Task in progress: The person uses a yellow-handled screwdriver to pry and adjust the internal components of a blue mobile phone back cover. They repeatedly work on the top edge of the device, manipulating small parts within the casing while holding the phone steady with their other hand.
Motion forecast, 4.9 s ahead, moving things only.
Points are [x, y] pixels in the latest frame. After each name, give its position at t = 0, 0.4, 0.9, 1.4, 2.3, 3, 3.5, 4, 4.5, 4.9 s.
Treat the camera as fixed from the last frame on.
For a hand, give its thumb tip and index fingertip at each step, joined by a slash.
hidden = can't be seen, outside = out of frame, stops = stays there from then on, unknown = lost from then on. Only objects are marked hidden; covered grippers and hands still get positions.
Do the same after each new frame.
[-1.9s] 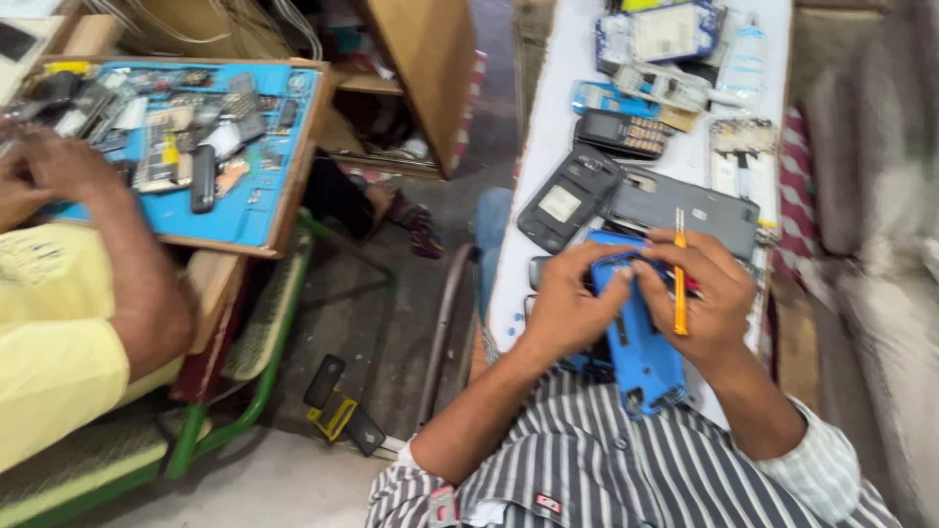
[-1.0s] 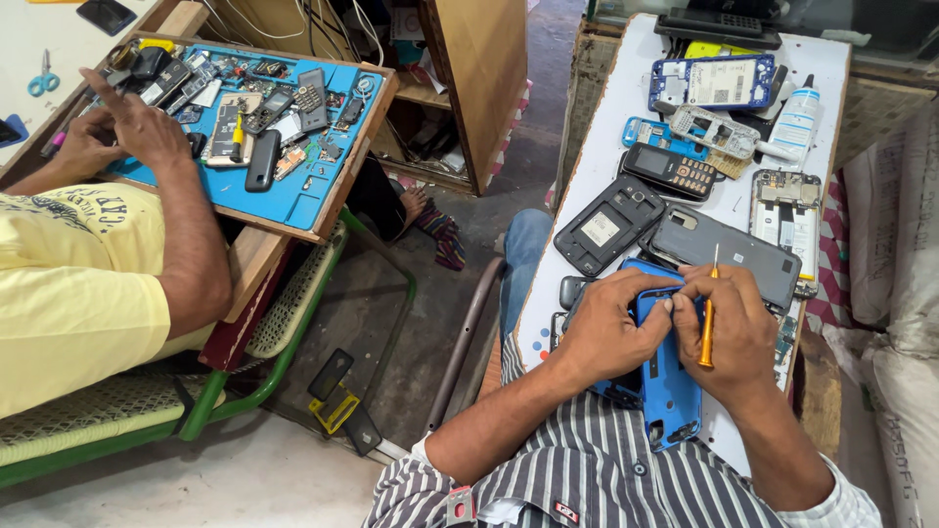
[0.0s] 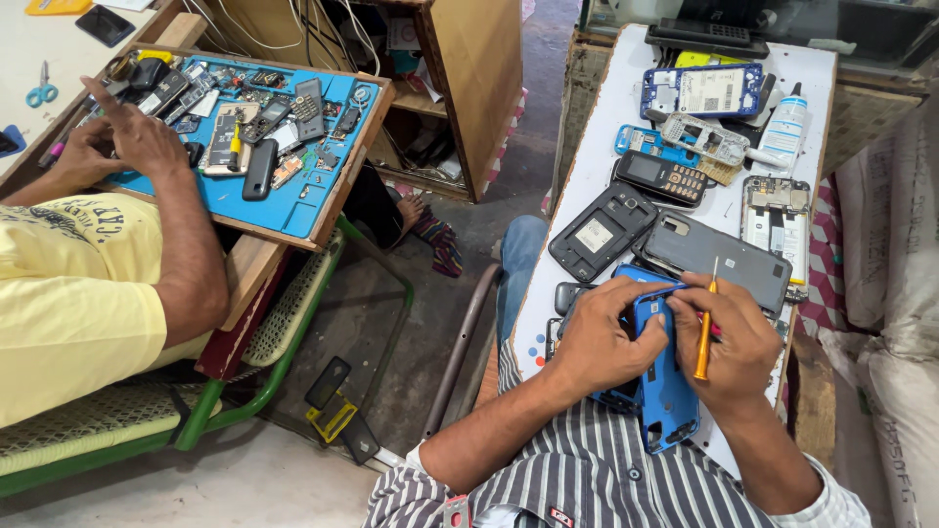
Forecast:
yellow-handled screwdriver: [706, 326] [704, 319] [701, 319] [732, 321] [712, 313] [728, 315] [714, 321] [716, 325] [708, 332] [711, 323]
left hand: [660, 319]/[669, 284] [661, 324]/[668, 287] [661, 322]/[668, 289] [648, 306]/[659, 277] [659, 316]/[670, 285] [655, 312]/[668, 282] [664, 315]/[671, 284] [660, 322]/[668, 284] [661, 328]/[671, 284] [667, 337]/[675, 293]
right hand: [675, 298]/[686, 289] [671, 296]/[683, 290] [671, 301]/[682, 294] [703, 285]/[700, 279] [675, 294]/[679, 293] [684, 296]/[695, 282] [675, 298]/[687, 291] [671, 304]/[693, 284] [677, 300]/[689, 292] [680, 296]/[690, 292]

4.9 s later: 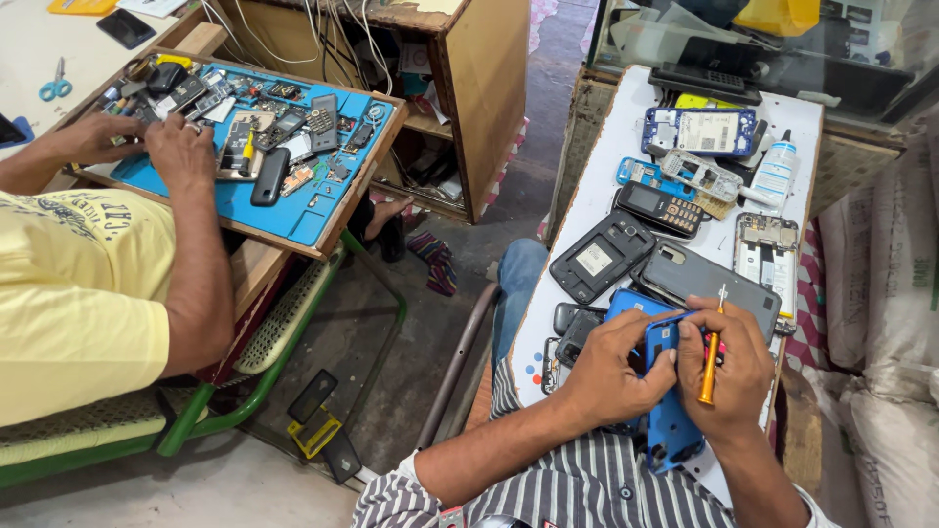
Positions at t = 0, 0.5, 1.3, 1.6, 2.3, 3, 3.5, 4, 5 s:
yellow-handled screwdriver: [713, 349] [711, 348] [733, 351] [715, 345] [723, 347] stops
left hand: [671, 360]/[679, 318] [670, 344]/[671, 345] [658, 332]/[659, 333] [662, 339]/[654, 345] [665, 344]/[657, 349] [664, 346]/[659, 349] [669, 345]/[662, 353] [666, 340]/[663, 343] [672, 345]/[667, 347]

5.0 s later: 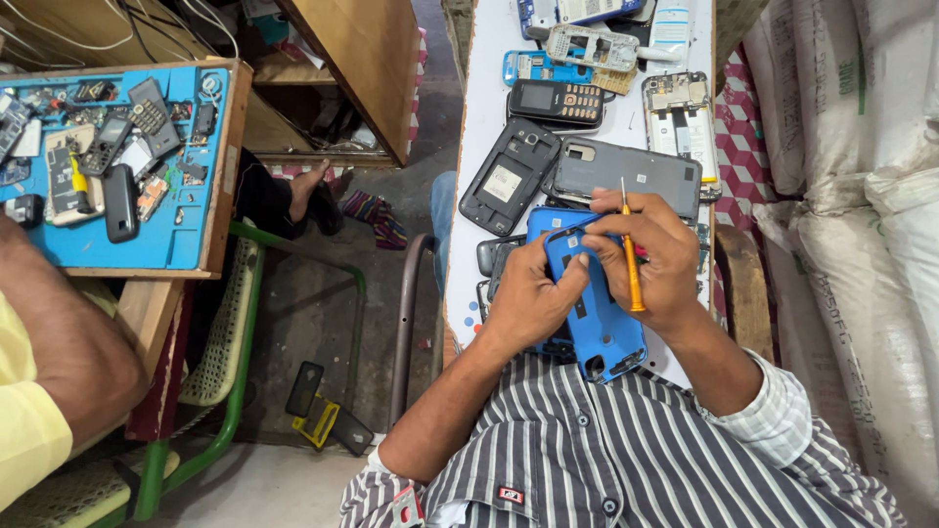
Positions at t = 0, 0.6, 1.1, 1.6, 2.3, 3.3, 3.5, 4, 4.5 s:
yellow-handled screwdriver: [629, 252] [630, 248] [634, 248] [649, 250] [630, 252] [624, 254] [624, 256] [618, 270] [643, 256]
left hand: [585, 258]/[583, 261] [581, 259]/[577, 263] [585, 260]/[581, 265] [584, 261]/[585, 255] [587, 262]/[586, 263] [579, 263]/[579, 264] [580, 265]/[582, 260] [581, 265]/[584, 262] [566, 259]/[573, 250]
right hand: [585, 237]/[597, 226] [589, 234]/[595, 222] [590, 237]/[592, 235] [605, 228]/[615, 214] [586, 240]/[593, 241] [576, 248]/[591, 229] [578, 243]/[587, 231] [574, 254]/[581, 245] [596, 230]/[606, 219]

